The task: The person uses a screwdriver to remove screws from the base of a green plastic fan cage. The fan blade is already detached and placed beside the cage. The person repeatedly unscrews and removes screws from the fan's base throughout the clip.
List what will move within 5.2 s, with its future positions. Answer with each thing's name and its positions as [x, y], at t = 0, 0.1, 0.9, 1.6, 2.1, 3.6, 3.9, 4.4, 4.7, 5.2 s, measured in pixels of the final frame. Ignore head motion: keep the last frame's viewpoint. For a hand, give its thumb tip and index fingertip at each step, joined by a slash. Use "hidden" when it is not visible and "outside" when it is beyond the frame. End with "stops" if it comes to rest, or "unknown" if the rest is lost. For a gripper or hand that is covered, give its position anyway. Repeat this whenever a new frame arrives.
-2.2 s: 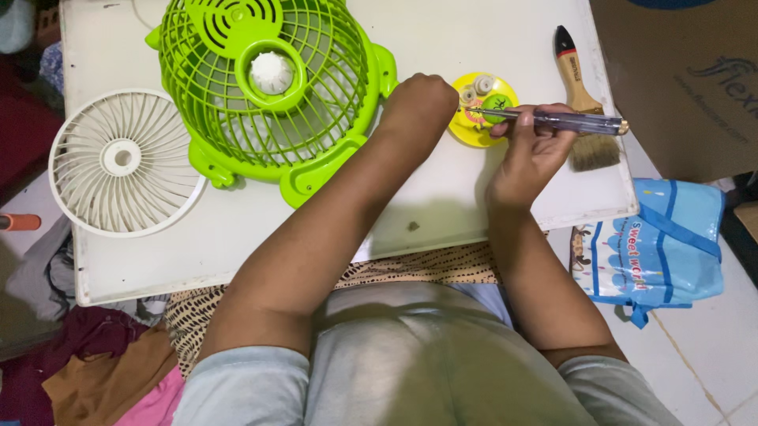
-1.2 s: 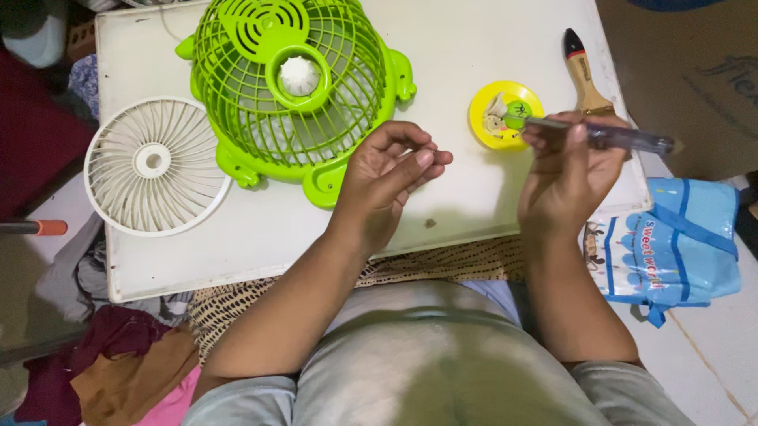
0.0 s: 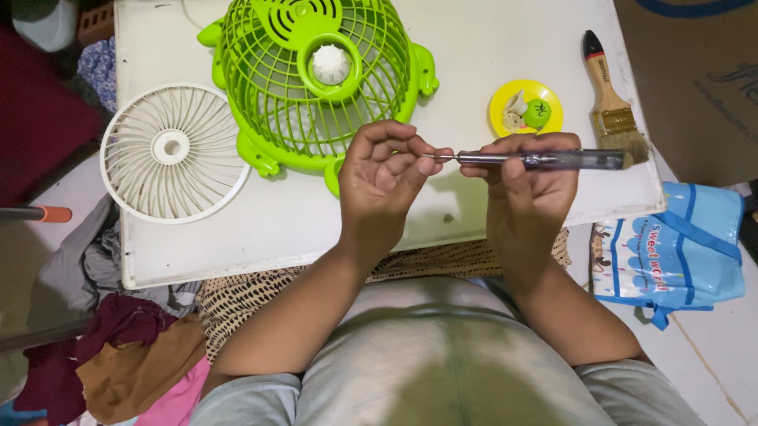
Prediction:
clear-handled screwdriver: [535, 160] [527, 157] [500, 153] [498, 141] [477, 113] [411, 105] [419, 101] [408, 109] [420, 102] [429, 113]
small metal screw: [431, 156] [428, 155] [425, 155] [414, 149] hidden hidden hidden hidden hidden hidden
left hand: [428, 163]/[410, 133] [428, 162]/[405, 133] [428, 163]/[401, 125] [383, 167]/[369, 131] [384, 179]/[383, 152] [432, 118]/[403, 56] [424, 115]/[400, 56] [430, 130]/[395, 64] [425, 127]/[384, 61] [433, 137]/[400, 69]
right hand: [512, 159]/[529, 148] [509, 156]/[519, 146] [494, 152]/[481, 148] [478, 139]/[484, 135] [449, 124]/[465, 107] [402, 136]/[387, 101] [408, 138]/[394, 108] [411, 145]/[405, 129] [410, 145]/[415, 134] [407, 145]/[409, 118]

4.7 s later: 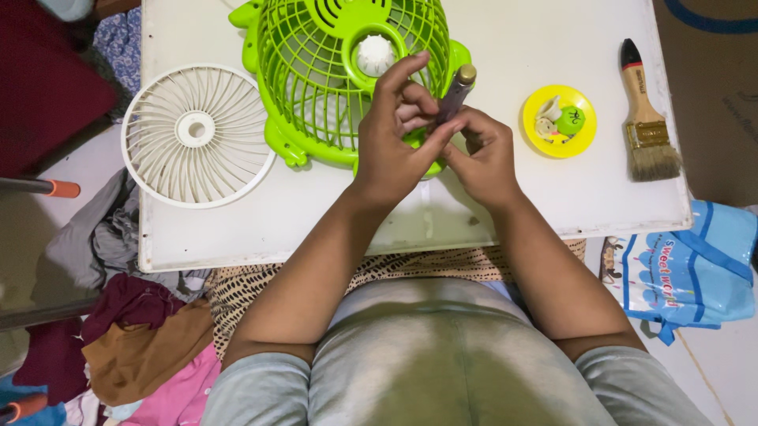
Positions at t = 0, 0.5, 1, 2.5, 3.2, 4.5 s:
clear-handled screwdriver: [451, 101] [460, 113] [452, 111] [456, 109] [464, 118] [454, 120]
left hand: [456, 126]/[423, 57] [463, 137]/[439, 66] [456, 135]/[434, 71] [454, 136]/[430, 68] [442, 135]/[435, 78] [451, 145]/[437, 70]
right hand: [435, 143]/[441, 132] [433, 144]/[436, 116] [439, 148]/[439, 136] [437, 147]/[436, 137] [503, 134]/[498, 86] [461, 108]/[465, 96]

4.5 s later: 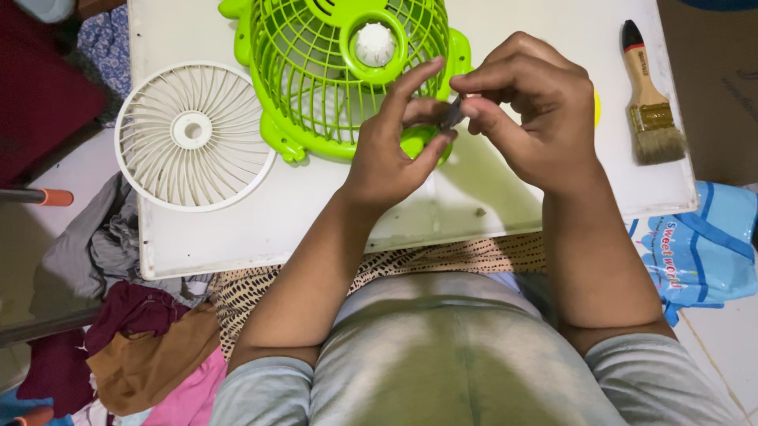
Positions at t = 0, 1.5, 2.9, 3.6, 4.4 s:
left hand: [451, 139]/[434, 62] [446, 138]/[434, 76] [448, 141]/[432, 66] [440, 132]/[432, 71] [442, 130]/[419, 67]
right hand: [461, 100]/[465, 88] [467, 105]/[457, 88] [455, 109]/[467, 93] [467, 96]/[468, 76] [451, 93]/[462, 70]

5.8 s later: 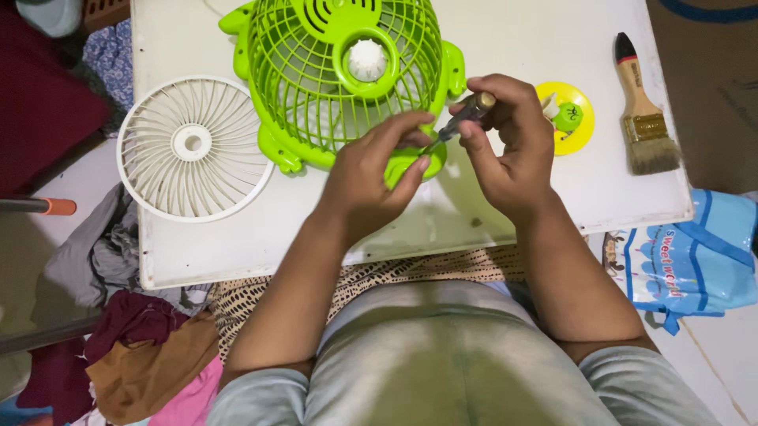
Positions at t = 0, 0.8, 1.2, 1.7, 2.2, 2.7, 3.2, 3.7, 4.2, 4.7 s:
clear-handled screwdriver: [459, 120] [535, 118] [619, 87] [647, 102] [645, 109] [643, 109] [638, 111] [637, 111] [633, 115] [632, 116]
green plastic fan cage: [343, 73] [362, 66] [359, 51] [366, 44] stops
left hand: [422, 165]/[425, 117] [413, 191]/[415, 163] [442, 157]/[448, 141] [522, 155]/[538, 129] [566, 126]/[589, 114] [574, 126]/[600, 109] [476, 103]/[488, 70] [452, 112]/[473, 86] [462, 107]/[475, 91] [456, 112]/[475, 87]
right hand: [461, 124]/[478, 94] [568, 102]/[587, 94] [677, 70]/[688, 63] [714, 90]/[702, 80] [707, 99]/[691, 89] [707, 102]/[692, 92] [704, 101]/[685, 92] [702, 100]/[685, 92] [696, 102]/[681, 95] [693, 101]/[679, 97]

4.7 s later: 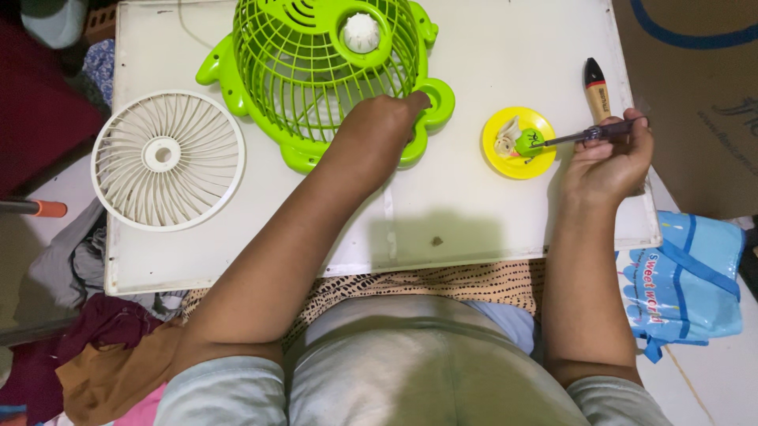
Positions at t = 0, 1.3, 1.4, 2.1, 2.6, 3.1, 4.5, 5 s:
clear-handled screwdriver: [590, 135] [591, 134] [591, 134] [592, 135] [568, 126] [434, 130] [411, 116] [405, 106]
left hand: [406, 129]/[425, 105] [396, 132]/[397, 133] [395, 132]/[397, 133] [389, 136]/[394, 134] [370, 137]/[381, 111] [380, 182]/[380, 118] [381, 180]/[369, 106] [383, 181]/[371, 109]
right hand: [646, 122]/[632, 117] [647, 121]/[635, 118] [646, 121]/[633, 118] [646, 120]/[633, 118] [631, 96]/[624, 89] [446, 129]/[459, 96] [420, 107]/[429, 82] [401, 96]/[419, 84]

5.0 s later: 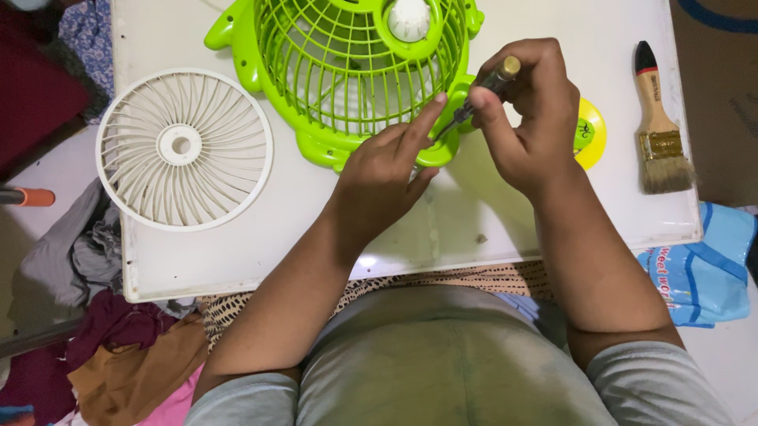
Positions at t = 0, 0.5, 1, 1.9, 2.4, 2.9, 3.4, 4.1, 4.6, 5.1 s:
clear-handled screwdriver: [480, 97] [474, 101] [479, 97] [475, 95] [474, 97] [472, 101] [468, 98] [467, 116] [468, 118] [481, 119]
left hand: [438, 176]/[442, 99] [438, 174]/[443, 98] [438, 176]/[443, 98] [439, 177]/[442, 98] [438, 177]/[441, 97] [438, 177]/[443, 99] [440, 178]/[444, 101] [470, 138]/[453, 48] [468, 135]/[462, 40] [479, 143]/[463, 61]
right hand: [476, 85]/[499, 72] [479, 93]/[492, 53] [481, 89]/[502, 54] [480, 83]/[485, 52] [459, 83]/[484, 59] [473, 78]/[481, 57] [494, 80]/[473, 47] [444, 116]/[490, 104] [482, 112]/[474, 93] [484, 110]/[505, 95]

